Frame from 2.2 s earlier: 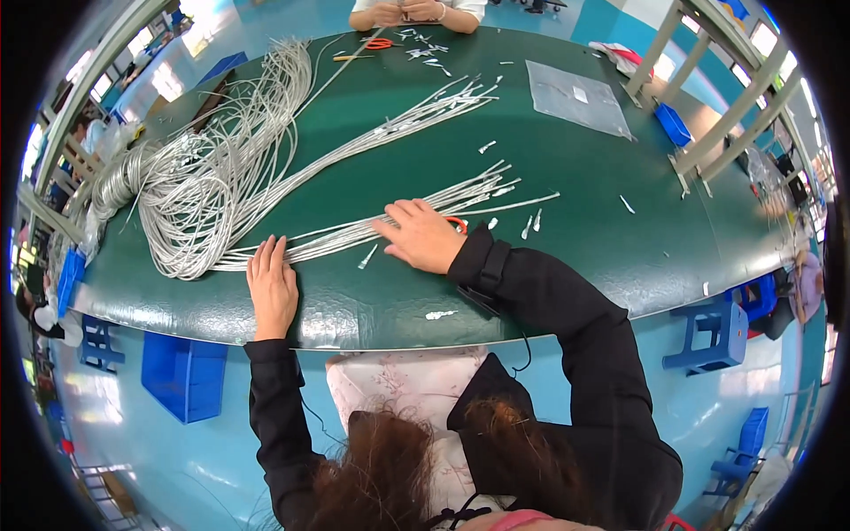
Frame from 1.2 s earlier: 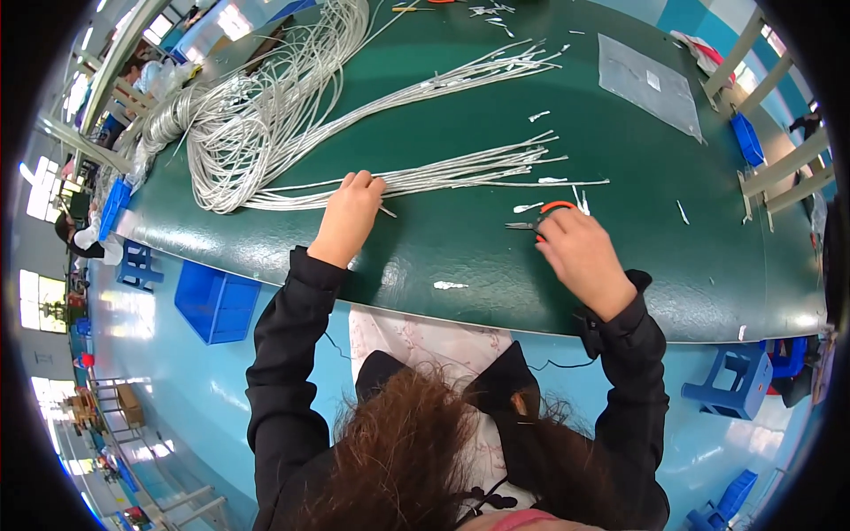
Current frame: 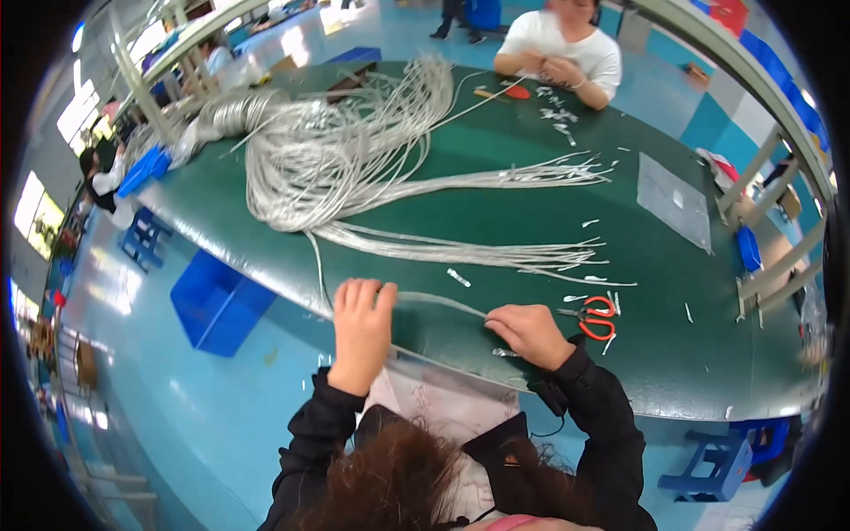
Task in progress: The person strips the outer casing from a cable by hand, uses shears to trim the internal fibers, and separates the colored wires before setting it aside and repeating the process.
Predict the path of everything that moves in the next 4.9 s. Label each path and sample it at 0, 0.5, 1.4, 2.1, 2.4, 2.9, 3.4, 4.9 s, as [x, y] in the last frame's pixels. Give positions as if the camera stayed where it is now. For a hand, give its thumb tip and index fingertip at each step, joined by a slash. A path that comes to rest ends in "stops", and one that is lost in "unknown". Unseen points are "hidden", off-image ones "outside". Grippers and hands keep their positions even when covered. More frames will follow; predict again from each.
single silver cable: [414, 297] [452, 307] [435, 356] [443, 347] [448, 357] [447, 357] [450, 357] [458, 341]
left hand: [394, 304]/[399, 290] [456, 308]/[462, 309] [430, 307]/[439, 314] [412, 313]/[426, 292] [408, 324]/[412, 317] [409, 329]/[407, 327] [412, 331]/[412, 330] [426, 311]/[427, 305]
right hand: [492, 325]/[495, 319] [504, 290]/[497, 282] [451, 328]/[444, 343] [440, 319]/[436, 332] [433, 332]/[433, 346] [436, 332]/[434, 343] [440, 335]/[439, 338] [453, 309]/[449, 316]

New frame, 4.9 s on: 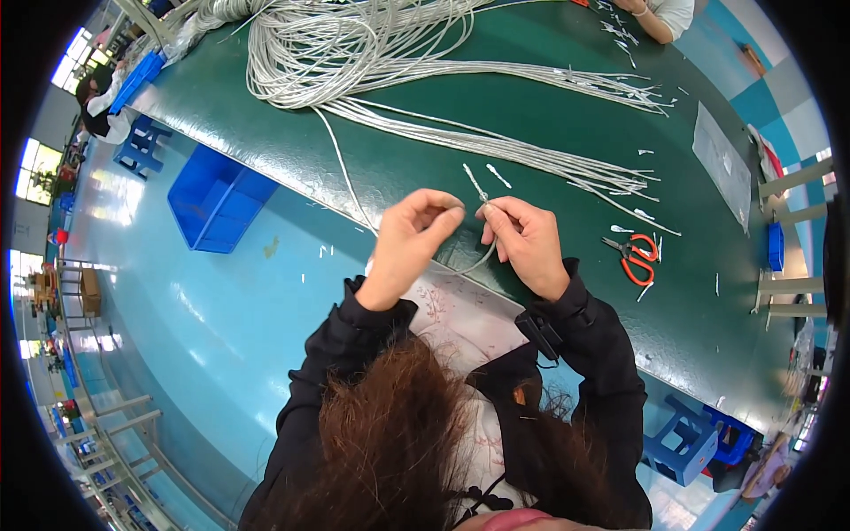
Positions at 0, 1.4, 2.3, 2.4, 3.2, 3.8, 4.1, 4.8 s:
left hand: [456, 212]/[456, 205] [472, 213]/[472, 207] [472, 216]/[471, 209] [472, 216]/[471, 208] [463, 224]/[468, 213] [461, 219]/[461, 205] [467, 216]/[468, 215] [479, 217]/[477, 214]
right hand: [486, 214]/[480, 221] [488, 216]/[488, 211] [488, 216]/[484, 216] [486, 218]/[481, 218] [485, 213]/[474, 225] [481, 224]/[478, 217] [482, 226]/[479, 214] [500, 218]/[502, 209]

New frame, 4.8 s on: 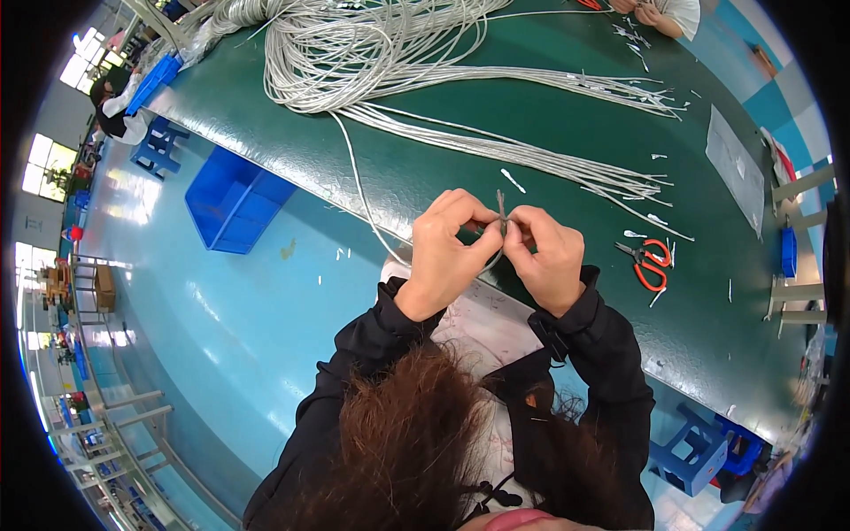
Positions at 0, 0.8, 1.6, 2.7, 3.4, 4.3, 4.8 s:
single silver cable: [497, 258] [496, 252] [497, 251] [504, 232] [492, 247] stops
left hand: [490, 223]/[488, 220] [491, 225]/[489, 220] [495, 226]/[489, 226] [489, 216]/[487, 210] [488, 217]/[484, 213] [478, 203]/[478, 200] [463, 199]/[473, 200]
right hand: [511, 224]/[513, 215] [512, 222]/[512, 220] [514, 222]/[512, 218] [512, 226]/[513, 217] [506, 225]/[507, 217] [504, 222]/[496, 214] [499, 225]/[489, 222]

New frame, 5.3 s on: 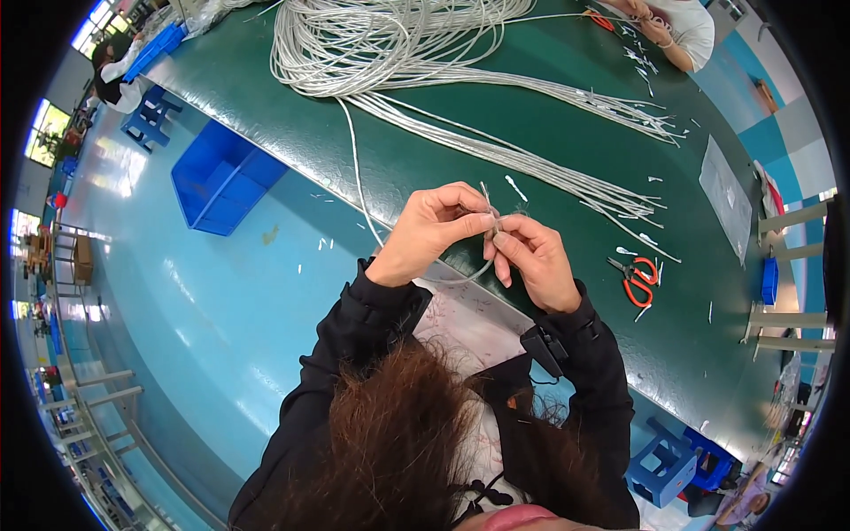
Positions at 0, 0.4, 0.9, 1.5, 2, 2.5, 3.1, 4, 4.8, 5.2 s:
left hand: [487, 220]/[492, 203] [452, 190]/[469, 189] [479, 238]/[473, 234] [481, 239]/[481, 236] [475, 235]/[473, 230] [479, 233]/[474, 207] [479, 242]/[477, 236] [450, 236]/[448, 229] [462, 230]/[473, 215] [462, 233]/[464, 233]
right hand: [500, 236]/[487, 235] [504, 234]/[493, 235] [495, 240]/[490, 234] [495, 238]/[491, 231] [494, 239]/[483, 238] [493, 240]/[480, 242] [490, 246]/[478, 250] [520, 223]/[508, 225] [494, 237]/[486, 243] [484, 246]/[476, 243]

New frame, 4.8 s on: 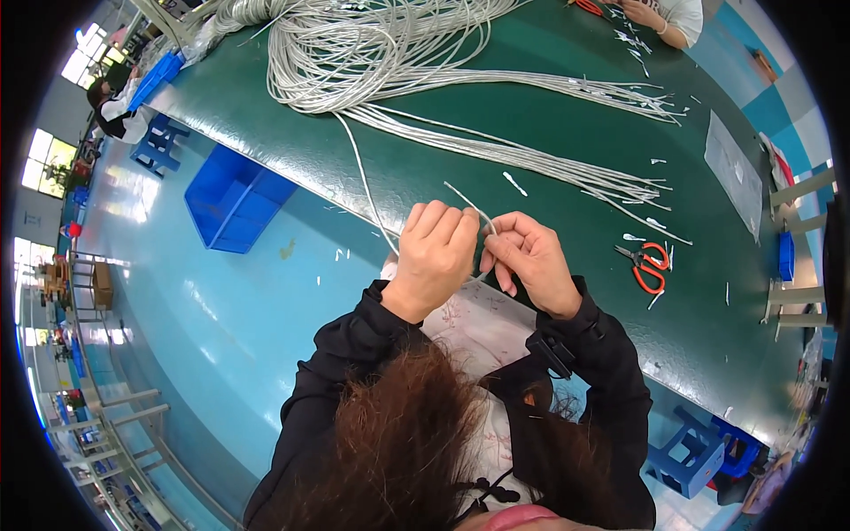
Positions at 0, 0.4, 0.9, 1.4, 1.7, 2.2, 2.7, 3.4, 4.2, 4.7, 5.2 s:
red-handled shears: [645, 264] [645, 264] [645, 264] [645, 264] [645, 264] [645, 264] [645, 264] [645, 264] [644, 274] [586, 262] [547, 264]
single silver cable: [486, 268] [474, 265] [476, 255] [496, 256] [480, 277] [486, 269] [496, 253] [513, 218] [532, 216] [519, 211] [520, 222]
left hand: [462, 230]/[471, 215] [460, 233]/[462, 233] [470, 246]/[465, 262] [453, 244]/[455, 248] [469, 225]/[473, 222] [485, 232]/[474, 237] [445, 212]/[449, 213] [501, 225]/[505, 216] [520, 221]/[529, 215] [512, 220]/[520, 210] [515, 229]/[522, 220]
right hand: [494, 235]/[487, 241] [485, 244]/[477, 241] [488, 250]/[482, 238] [515, 219]/[502, 222] [492, 241]/[483, 251] [492, 240]/[495, 233] [514, 220]/[499, 228] [532, 216]/[521, 207] [653, 278]/[651, 260] [574, 267]/[580, 242] [537, 267]/[554, 241]

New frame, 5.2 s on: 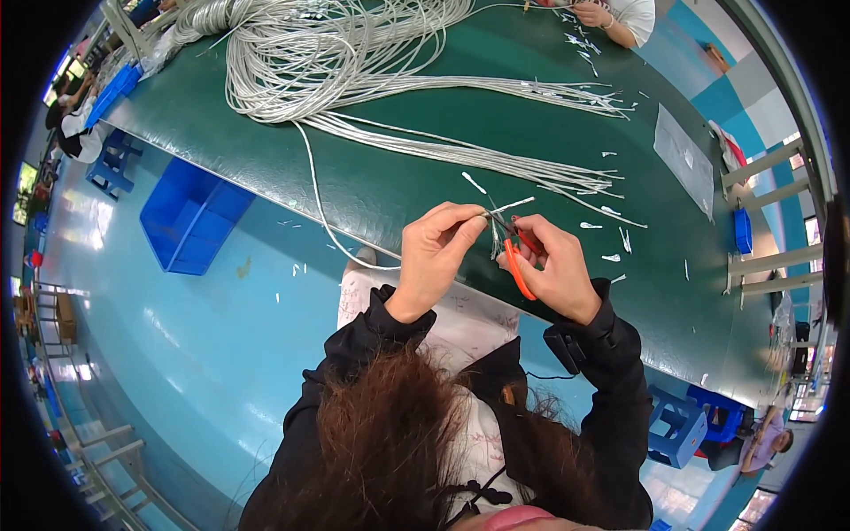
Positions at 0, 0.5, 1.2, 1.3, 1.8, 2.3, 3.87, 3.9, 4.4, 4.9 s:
single silver cable: [483, 216] [482, 215] [479, 217] [479, 218] [481, 220] [490, 228] [468, 217] [468, 213] [440, 257] [438, 263]
left hand: [479, 223]/[484, 214] [475, 222]/[478, 210] [473, 225]/[479, 216] [473, 224]/[479, 216] [473, 230]/[486, 228] [483, 236]/[487, 224] [461, 225]/[467, 220] [460, 224]/[466, 217] [410, 208]/[399, 175] [418, 223]/[407, 192]
right hand: [503, 258]/[516, 232] [501, 257]/[514, 233] [501, 258]/[513, 235] [501, 257]/[512, 234] [523, 239]/[529, 222] [506, 230]/[503, 220] [530, 203]/[525, 198] [529, 200]/[525, 195] [446, 227]/[437, 234] [435, 235]/[432, 238]

